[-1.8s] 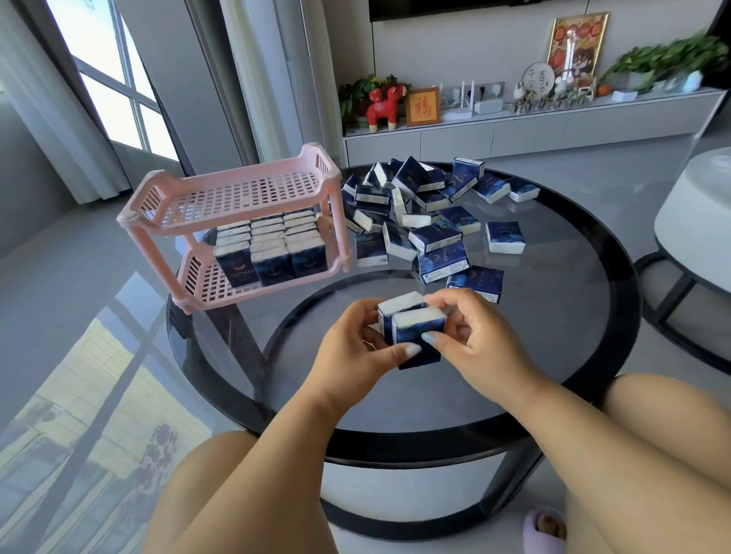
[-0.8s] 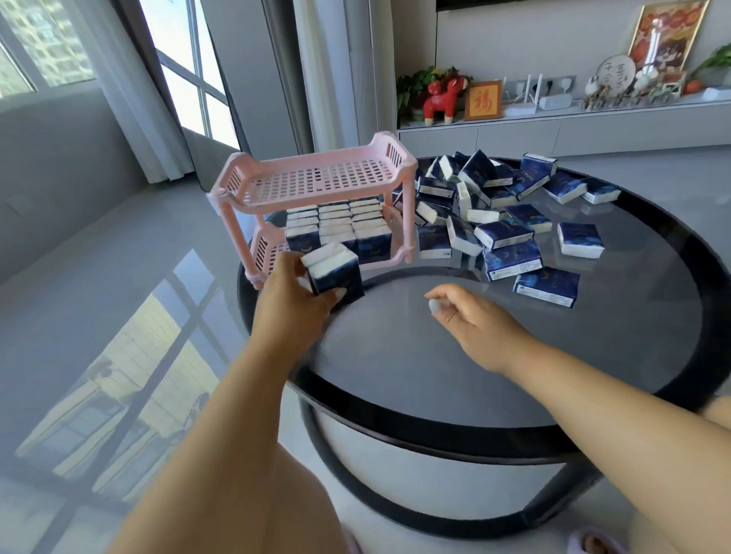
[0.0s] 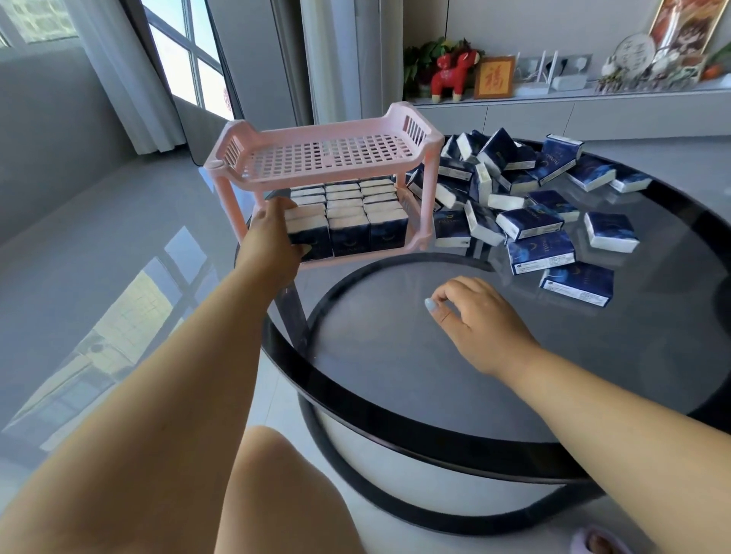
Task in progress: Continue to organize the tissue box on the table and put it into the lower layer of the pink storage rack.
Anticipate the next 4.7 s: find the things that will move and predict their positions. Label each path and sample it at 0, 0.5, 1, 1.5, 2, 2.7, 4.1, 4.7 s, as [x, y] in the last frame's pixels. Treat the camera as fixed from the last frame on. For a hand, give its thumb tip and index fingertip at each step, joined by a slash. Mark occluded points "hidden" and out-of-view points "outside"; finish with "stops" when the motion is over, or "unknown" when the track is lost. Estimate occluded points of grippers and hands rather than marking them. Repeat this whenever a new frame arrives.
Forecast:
pair of blue tissue packs: [559, 267] [559, 267] [559, 267] [559, 267] [549, 256] [496, 312] [488, 296] [460, 282]
left hand: [302, 244]/[290, 205] [313, 250]/[284, 201] [315, 247]/[283, 215] [328, 245]/[293, 222] [451, 280]/[426, 253] [468, 293]/[454, 293] [499, 308]/[479, 277] [470, 285]/[447, 270]
right hand: [429, 301]/[435, 310] [429, 300]/[437, 310] [430, 299]/[438, 310] [435, 296]/[443, 304] [537, 272]/[555, 225] [500, 348]/[500, 292] [556, 289]/[515, 281] [515, 249]/[522, 205]

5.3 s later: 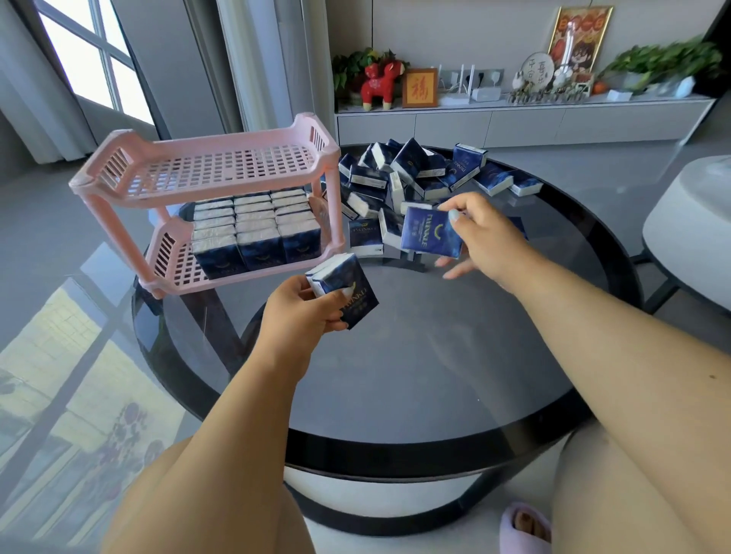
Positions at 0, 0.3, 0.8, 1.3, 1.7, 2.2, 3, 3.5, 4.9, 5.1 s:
pair of blue tissue packs: [344, 289] [328, 292] [347, 298] [331, 298] [240, 290] [168, 304] [117, 208] [175, 223] [183, 227] [182, 226]
blue tissue pack: [432, 232] [395, 288] [375, 321] [346, 324] [259, 317] [188, 325] [146, 222] [186, 235] stops
left hand: [348, 292]/[336, 281] [328, 301]/[322, 288] [364, 335]/[337, 279] [351, 333]/[324, 288] [265, 331]/[241, 286] [185, 343]/[171, 300] [142, 230]/[127, 209] [190, 243]/[181, 206] [207, 244]/[180, 218] [190, 239]/[155, 217]
right hand: [451, 212]/[440, 209] [403, 283]/[396, 240] [379, 287]/[385, 266] [362, 278]/[339, 282] [313, 258]/[289, 277] [259, 286]/[269, 263] [270, 287]/[283, 260] stops

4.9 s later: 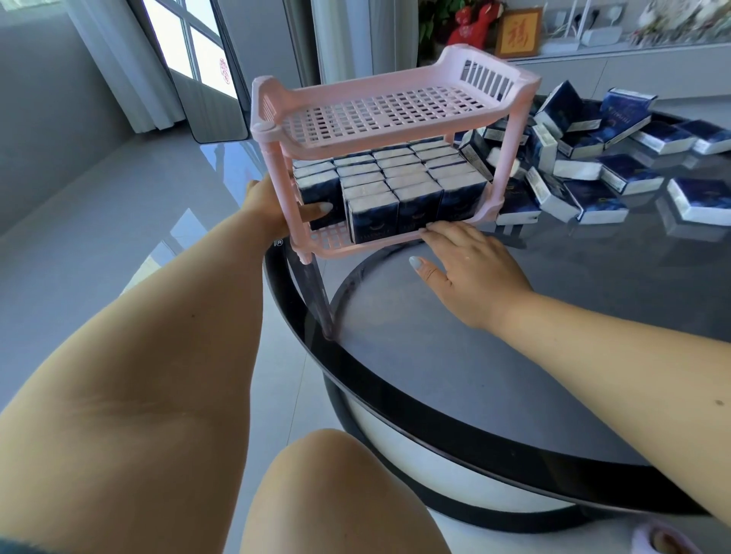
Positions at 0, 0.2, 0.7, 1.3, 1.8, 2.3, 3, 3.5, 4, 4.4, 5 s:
blue tissue pack: [552, 195] [552, 195] [552, 195] [549, 189] [536, 190] [565, 211] [540, 284] [499, 280] [449, 272] [484, 277] [536, 307]
blue tissue pack: [595, 202] [595, 202] [595, 202] hidden hidden [605, 217] [597, 325] [578, 338] [620, 288] [634, 278] [597, 314]
left hand: [343, 205]/[308, 177] [324, 199]/[283, 176] [253, 212]/[250, 214] [491, 198]/[488, 209] [500, 250]/[497, 256] [501, 259]/[496, 266] [536, 274]/[527, 283] [507, 271]/[506, 278] [455, 277]/[453, 271] [487, 263]/[496, 267] [575, 274]/[560, 292]
right hand: [414, 254]/[422, 225] [415, 256]/[422, 225] [417, 254]/[422, 225] [552, 203]/[567, 186] [529, 205]/[565, 185] [582, 228]/[609, 247] [608, 272]/[566, 296] [672, 272]/[558, 290] [632, 288]/[609, 288] [676, 259]/[631, 280] [608, 278]/[592, 282]

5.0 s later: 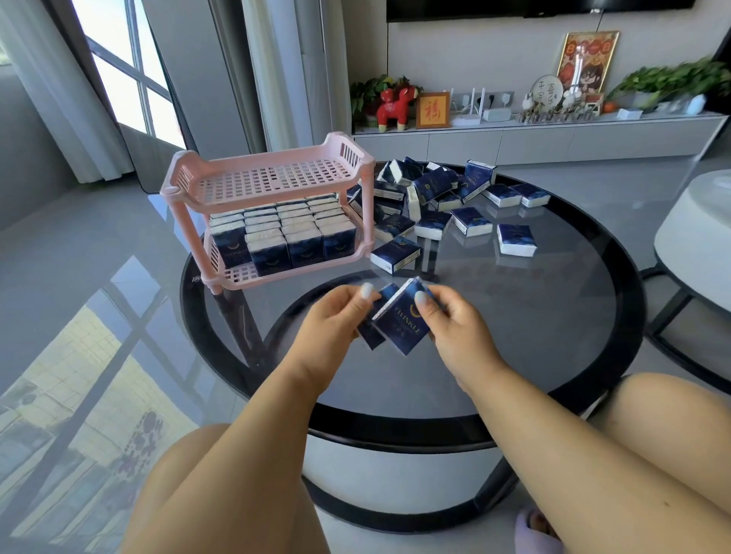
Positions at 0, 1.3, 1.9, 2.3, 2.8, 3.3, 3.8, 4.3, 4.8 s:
blue tissue pack: [377, 316] [367, 294] [342, 280] [341, 280] [328, 284] [241, 234] [220, 232] stops
blue tissue pack: [405, 316] [366, 331] [358, 317] [342, 312] [331, 311] [232, 257] stops
left hand: [379, 288]/[382, 303] [376, 331]/[360, 305] [368, 321]/[343, 300] [361, 316]/[337, 287] [318, 342]/[313, 292] [225, 300]/[214, 252] [232, 272]/[227, 249] [241, 282]/[223, 250] [242, 284]/[221, 258]
right hand: [415, 292]/[411, 296] [367, 307]/[378, 258] [378, 275]/[367, 311] [355, 288]/[362, 283] [323, 314]/[319, 283] [229, 263]/[236, 230] [217, 255]/[224, 226] [219, 251]/[223, 222] [225, 250]/[227, 221]

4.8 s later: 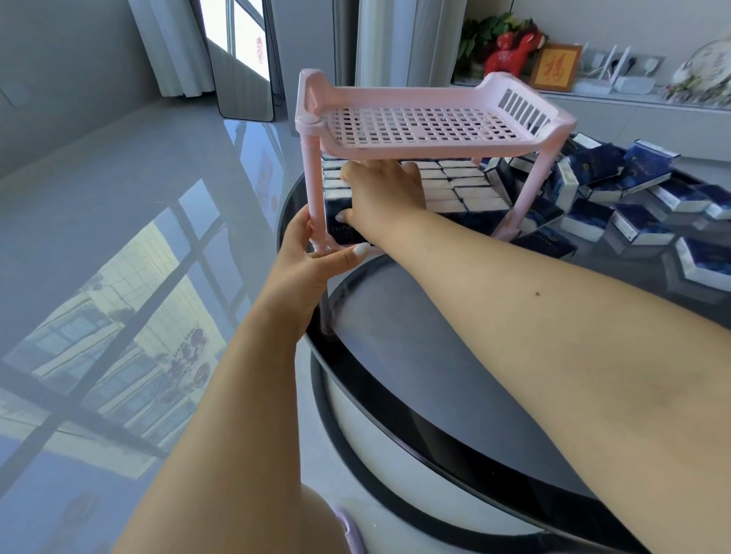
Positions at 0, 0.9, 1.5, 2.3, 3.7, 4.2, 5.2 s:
blue tissue pack: [545, 243] [530, 249] [567, 263] [529, 284] [508, 269] [478, 244] [355, 185]
blue tissue pack: [706, 263] [706, 263] [706, 263] [622, 265] [504, 309] [462, 280] [353, 216]
left hand: [363, 255]/[345, 217] [405, 232]/[391, 212] [562, 278]/[544, 279] [522, 269]/[504, 263] [502, 311]/[485, 258] [425, 273]/[402, 247] [294, 205]/[317, 213]
right hand: [339, 204]/[346, 169] [511, 263]/[541, 240] [672, 209]/[644, 244] [614, 266]/[669, 268] [511, 306]/[497, 237] [465, 285]/[467, 249] [355, 211]/[352, 167]

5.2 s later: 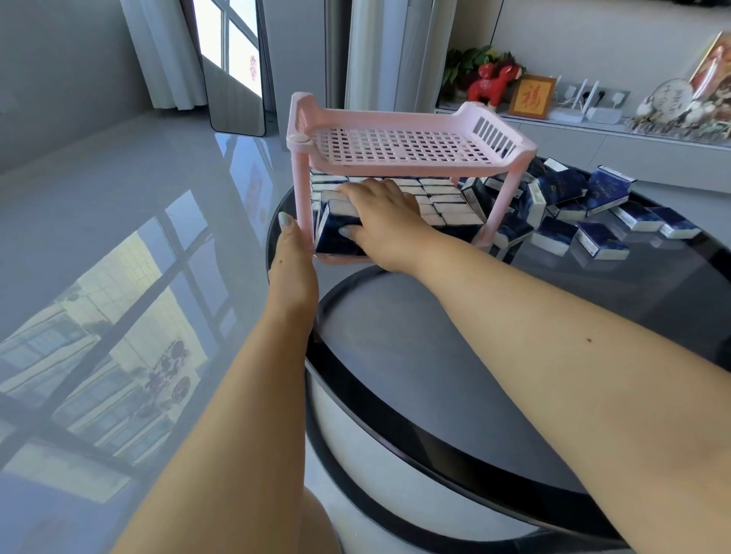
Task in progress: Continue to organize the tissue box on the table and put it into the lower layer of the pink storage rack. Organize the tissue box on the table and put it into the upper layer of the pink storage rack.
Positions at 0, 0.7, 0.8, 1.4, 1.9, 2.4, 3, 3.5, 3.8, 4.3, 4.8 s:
blue tissue pack: [342, 199] [337, 205] [337, 204] [332, 203] [328, 210] [344, 218] [344, 218] [344, 218] [344, 218] [344, 218] hidden
left hand: [284, 215]/[305, 224] [289, 219]/[302, 217] [290, 221]/[306, 220] [293, 221]/[320, 228] [296, 218]/[318, 214] [303, 220]/[314, 237] [488, 269]/[489, 271] [573, 244]/[547, 223] [530, 238]/[502, 206] [548, 195]/[511, 172] [535, 180]/[502, 183]
right hand: [341, 223]/[339, 182] [356, 217]/[343, 198] [352, 218]/[341, 194] [355, 215]/[337, 187] [317, 224]/[325, 189] [352, 227]/[363, 196] [522, 243]/[526, 239] [624, 241]/[624, 247] [627, 236]/[625, 247] [604, 189]/[613, 190] [574, 170]/[580, 179]

